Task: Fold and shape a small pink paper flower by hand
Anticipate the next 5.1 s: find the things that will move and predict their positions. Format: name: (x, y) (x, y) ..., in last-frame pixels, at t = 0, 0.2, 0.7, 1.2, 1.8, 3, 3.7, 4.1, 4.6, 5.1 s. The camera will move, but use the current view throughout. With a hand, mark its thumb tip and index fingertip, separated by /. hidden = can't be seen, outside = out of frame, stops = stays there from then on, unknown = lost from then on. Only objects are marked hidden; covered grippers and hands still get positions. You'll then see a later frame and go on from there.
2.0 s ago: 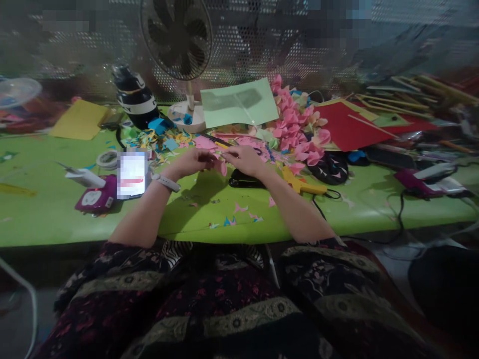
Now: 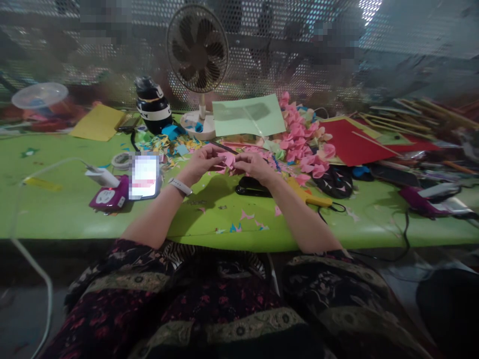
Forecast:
left hand: (227, 159)/(225, 154) (226, 159)/(225, 153) (226, 159)/(225, 153) (228, 162)/(225, 153) (227, 160)/(225, 153) (231, 163)/(227, 156) (233, 162)/(231, 161) stops

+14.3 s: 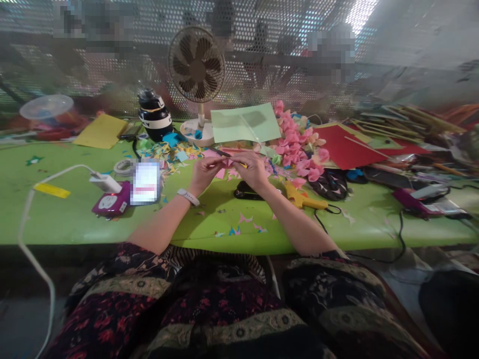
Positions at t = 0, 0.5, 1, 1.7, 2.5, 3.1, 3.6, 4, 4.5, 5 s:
right hand: (232, 161)/(227, 160) (232, 163)/(229, 164) (233, 166)/(229, 166) (234, 167)/(230, 170) (233, 165)/(230, 167) (235, 167)/(233, 171) (235, 165)/(231, 168) stops

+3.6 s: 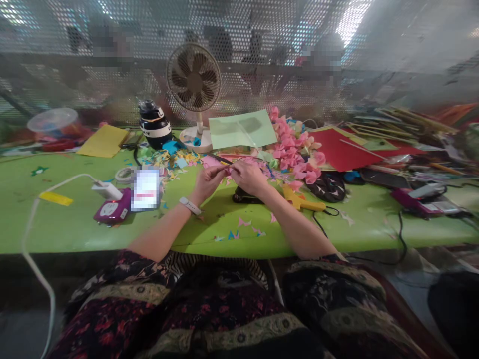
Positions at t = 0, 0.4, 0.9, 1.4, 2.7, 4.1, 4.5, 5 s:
left hand: (227, 171)/(229, 167) (229, 172)/(231, 170) (227, 168)/(228, 165) (227, 168)/(230, 164) (223, 166)/(226, 164) (219, 162)/(220, 164) (218, 163)/(220, 165) (221, 168)/(221, 165)
right hand: (232, 170)/(229, 173) (231, 173)/(230, 173) (227, 159)/(230, 173) (229, 163)/(228, 171) (235, 170)/(232, 165) (230, 171)/(227, 173) (231, 172)/(227, 173) (234, 171)/(228, 171)

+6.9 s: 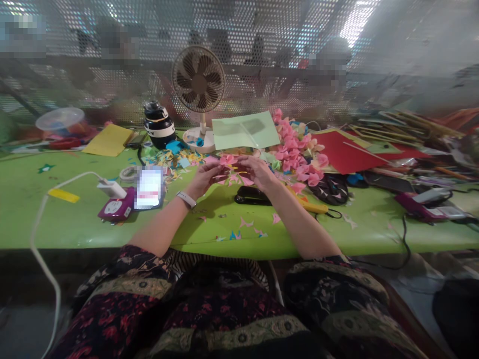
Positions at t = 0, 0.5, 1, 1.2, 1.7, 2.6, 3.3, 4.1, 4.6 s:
left hand: (224, 166)/(222, 166) (225, 167)/(223, 167) (225, 168)/(223, 167) (225, 168)/(224, 167) (226, 169)/(224, 168) (227, 170)/(227, 168) (227, 171)/(227, 168) (231, 173)/(230, 172) (227, 172)/(230, 171)
right hand: (239, 163)/(237, 161) (239, 163)/(237, 161) (239, 163)/(237, 161) (240, 164)/(237, 161) (239, 163)/(238, 161) (235, 168)/(234, 165) (229, 174)/(229, 171) (227, 174)/(232, 174) (234, 173)/(230, 173)

